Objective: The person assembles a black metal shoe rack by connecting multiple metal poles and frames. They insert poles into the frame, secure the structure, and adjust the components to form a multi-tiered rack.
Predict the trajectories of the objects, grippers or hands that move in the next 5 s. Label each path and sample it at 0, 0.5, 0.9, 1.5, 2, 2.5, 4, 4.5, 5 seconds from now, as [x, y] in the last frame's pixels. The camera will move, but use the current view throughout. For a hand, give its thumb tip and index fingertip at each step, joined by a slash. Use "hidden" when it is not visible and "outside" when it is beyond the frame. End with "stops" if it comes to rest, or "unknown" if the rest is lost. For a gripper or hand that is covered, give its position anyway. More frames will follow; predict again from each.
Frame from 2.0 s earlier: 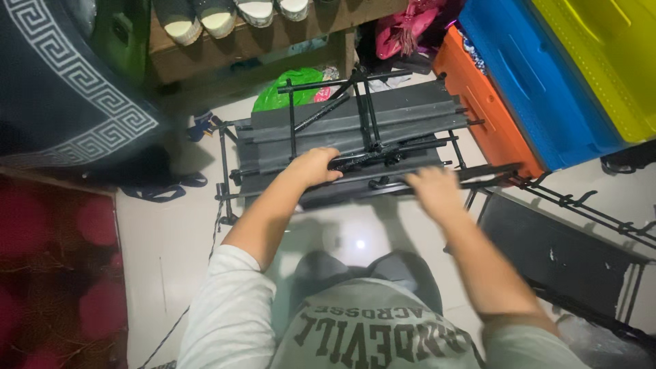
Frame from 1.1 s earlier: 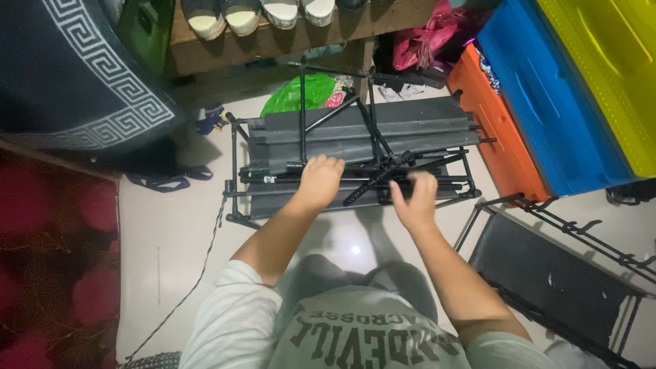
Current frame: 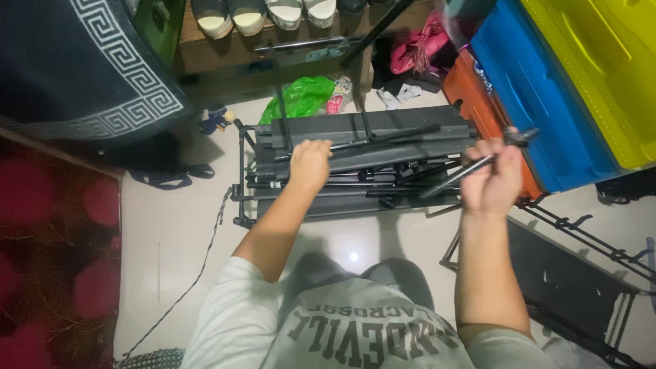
black ladder-shaped side frame: [323, 97] [283, 89] [342, 64] [384, 118] [398, 97] [407, 90] [361, 95] [371, 110] [376, 118]
black U-shaped pole frame: [477, 162] [458, 151] [446, 156] [453, 183] stops
left hand: [326, 155]/[330, 146] [291, 156]/[290, 144] [337, 149]/[338, 136] [387, 170]/[385, 154] [418, 191]/[413, 152] [340, 73]/[329, 75] [347, 104]/[327, 99] [318, 93]/[315, 100] [318, 101]/[317, 106]
right hand: [515, 146]/[509, 136] [484, 183]/[479, 180] [466, 180]/[480, 182] [453, 97]/[435, 109] [505, 87]/[481, 105] [513, 86]/[499, 84] [346, 173]/[352, 140] [352, 167]/[359, 156] [354, 183]/[359, 171]

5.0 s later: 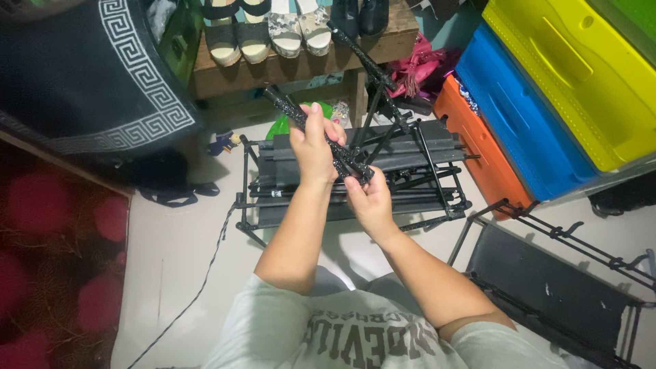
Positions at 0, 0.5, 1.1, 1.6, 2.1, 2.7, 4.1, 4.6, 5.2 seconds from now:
black ladder-shaped side frame: [366, 121] [274, 124] [335, 157] [389, 139] [430, 122] [415, 129] hidden hidden hidden
bundle of short black poles: hidden hidden [293, 163] [327, 151] [319, 139] [291, 124] [343, 126] [338, 128] [325, 135]
left hand: [316, 106]/[316, 111] [243, 87]/[239, 78] [273, 132]/[281, 126] [334, 142]/[334, 122] [308, 116]/[319, 127] [272, 97]/[288, 121] [343, 102]/[347, 97] [332, 102]/[339, 99] [311, 113]/[316, 102]
right hand: [350, 180]/[354, 171] [366, 188]/[372, 184] [347, 191]/[348, 188] [360, 158]/[365, 155] [356, 160]/[367, 157] [382, 196]/[385, 191] [368, 144]/[366, 128] [364, 143]/[360, 129] [371, 126]/[364, 131]

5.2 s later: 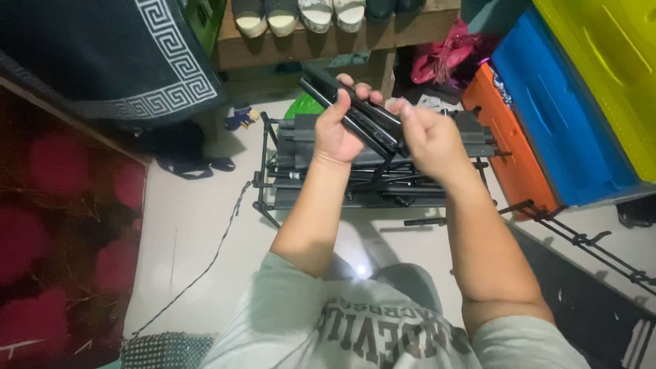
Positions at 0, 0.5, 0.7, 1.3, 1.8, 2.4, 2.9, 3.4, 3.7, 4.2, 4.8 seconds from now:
black ladder-shaped side frame: hidden [356, 204] [358, 206] [415, 198] [427, 173] [490, 125] [501, 110] [369, 156] [365, 173] [354, 169] hidden
bundle of short black poles: [351, 113] [341, 113] [347, 117] [351, 139] [350, 167] stops
left hand: [340, 88]/[346, 75] [335, 83]/[340, 85] [342, 87]/[347, 90] [355, 142]/[348, 126] [370, 157]/[362, 141] [403, 163]/[404, 169] [352, 157]/[337, 150] [349, 152]/[328, 134] [363, 147]/[353, 154] [334, 151]/[324, 146] [345, 175]/[325, 154]
right hand: [403, 107]/[393, 112] [390, 135]/[388, 125] [384, 147]/[384, 133] [434, 154]/[443, 128] [512, 129]/[509, 116] [457, 143]/[435, 144] [490, 124]/[465, 134] [395, 178]/[395, 169] [378, 182]/[384, 176] [371, 175]/[365, 166] [446, 180]/[460, 175]

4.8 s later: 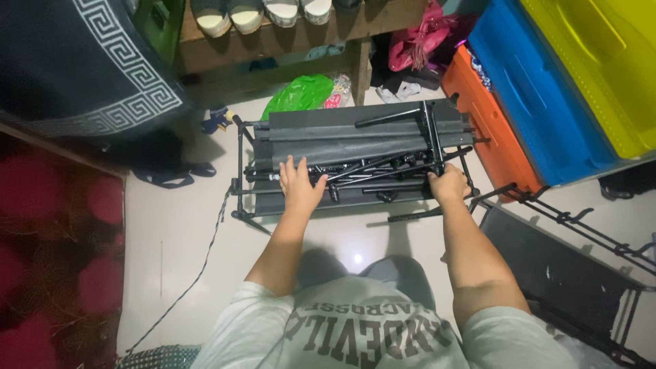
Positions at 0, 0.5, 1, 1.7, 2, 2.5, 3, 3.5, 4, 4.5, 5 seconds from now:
black U-shaped pole frame: [436, 149] [468, 119] [454, 110] [432, 105] [435, 104] [586, 80] [429, 145] [388, 147] [462, 135] [443, 128] [466, 126]
left hand: [326, 177]/[304, 157] [359, 159]/[347, 134] [390, 171]/[392, 159] [391, 173]/[384, 173] [393, 169]/[394, 170] [351, 190]/[351, 189] [370, 183]/[367, 161] [385, 175]/[383, 163] [345, 188]/[350, 183] [413, 206]/[401, 189] [353, 180]/[339, 167]
right hand: [430, 173]/[444, 167] [455, 148]/[463, 142] [436, 126]/[444, 135] [421, 130]/[438, 137] [430, 123]/[448, 126] [566, 97]/[569, 110] [432, 137]/[425, 155] [402, 152]/[394, 164] [461, 139]/[446, 141] [440, 139]/[423, 144] [464, 134]/[448, 140]

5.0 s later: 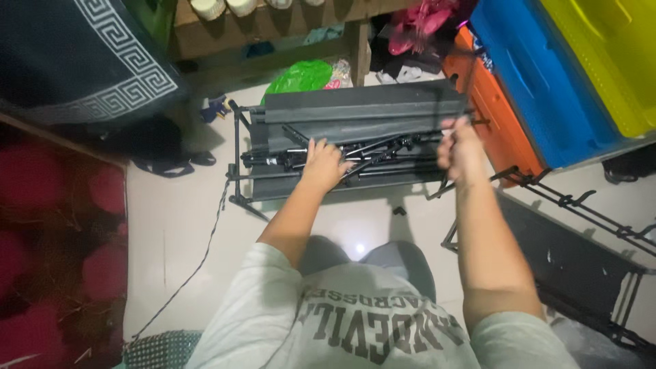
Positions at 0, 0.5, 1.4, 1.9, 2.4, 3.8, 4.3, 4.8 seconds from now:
black U-shaped pole frame: [463, 108] [392, 135] [384, 118] [365, 160] [367, 159] hidden hidden hidden
gray fabric shelf panel: [357, 109] [357, 109] [357, 109] [357, 109] [357, 109] [378, 62] [424, 66] [421, 111]
left hand: [353, 165]/[339, 152] [357, 132]/[346, 110] [370, 119]/[388, 98] [346, 143]/[352, 128] [335, 144]/[341, 132] [329, 63]/[328, 48] [350, 52]/[342, 39] [375, 142]/[389, 86]
right hand: [463, 117]/[447, 124] [412, 153]/[402, 155] [383, 121]/[389, 124] [371, 164]/[383, 162] [395, 157]/[398, 142] [429, 137]/[431, 132] [430, 123]/[428, 116] [426, 91]/[409, 85]

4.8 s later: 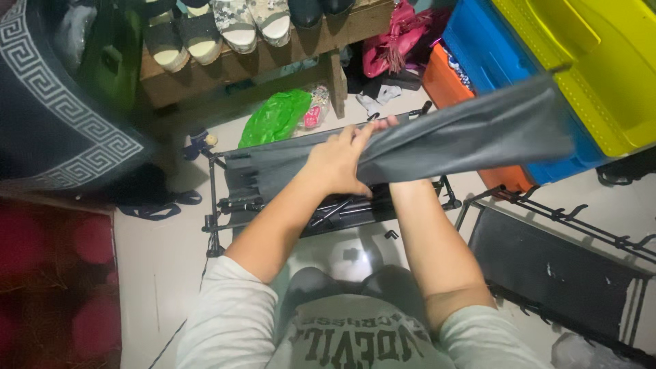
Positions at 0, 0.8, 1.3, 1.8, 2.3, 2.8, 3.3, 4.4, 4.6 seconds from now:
gray fabric shelf panel: [405, 149] [353, 152] [331, 152] [330, 150] [302, 157] [239, 188] [219, 206] [211, 192] [211, 192]
black shoe rack tier holding poles: [330, 197] [330, 197] [328, 186] [331, 186] [304, 191] [245, 218] [229, 234] [225, 220] [225, 220]
left hand: [362, 180]/[371, 124] [321, 170]/[324, 148] [314, 185]/[306, 138] [227, 193]/[225, 206] [203, 211]/[204, 221] [146, 261]/[148, 273] [130, 303]/[135, 297] [98, 275]/[68, 278] [202, 186]/[191, 177]
right hand: [412, 119]/[394, 114] [443, 153]/[451, 142] [449, 152]/[452, 149] [444, 141]/[437, 152] [418, 139]/[415, 146] [344, 151]/[343, 159] [317, 161]/[320, 164] [370, 149]/[370, 152] [382, 146]/[382, 145]

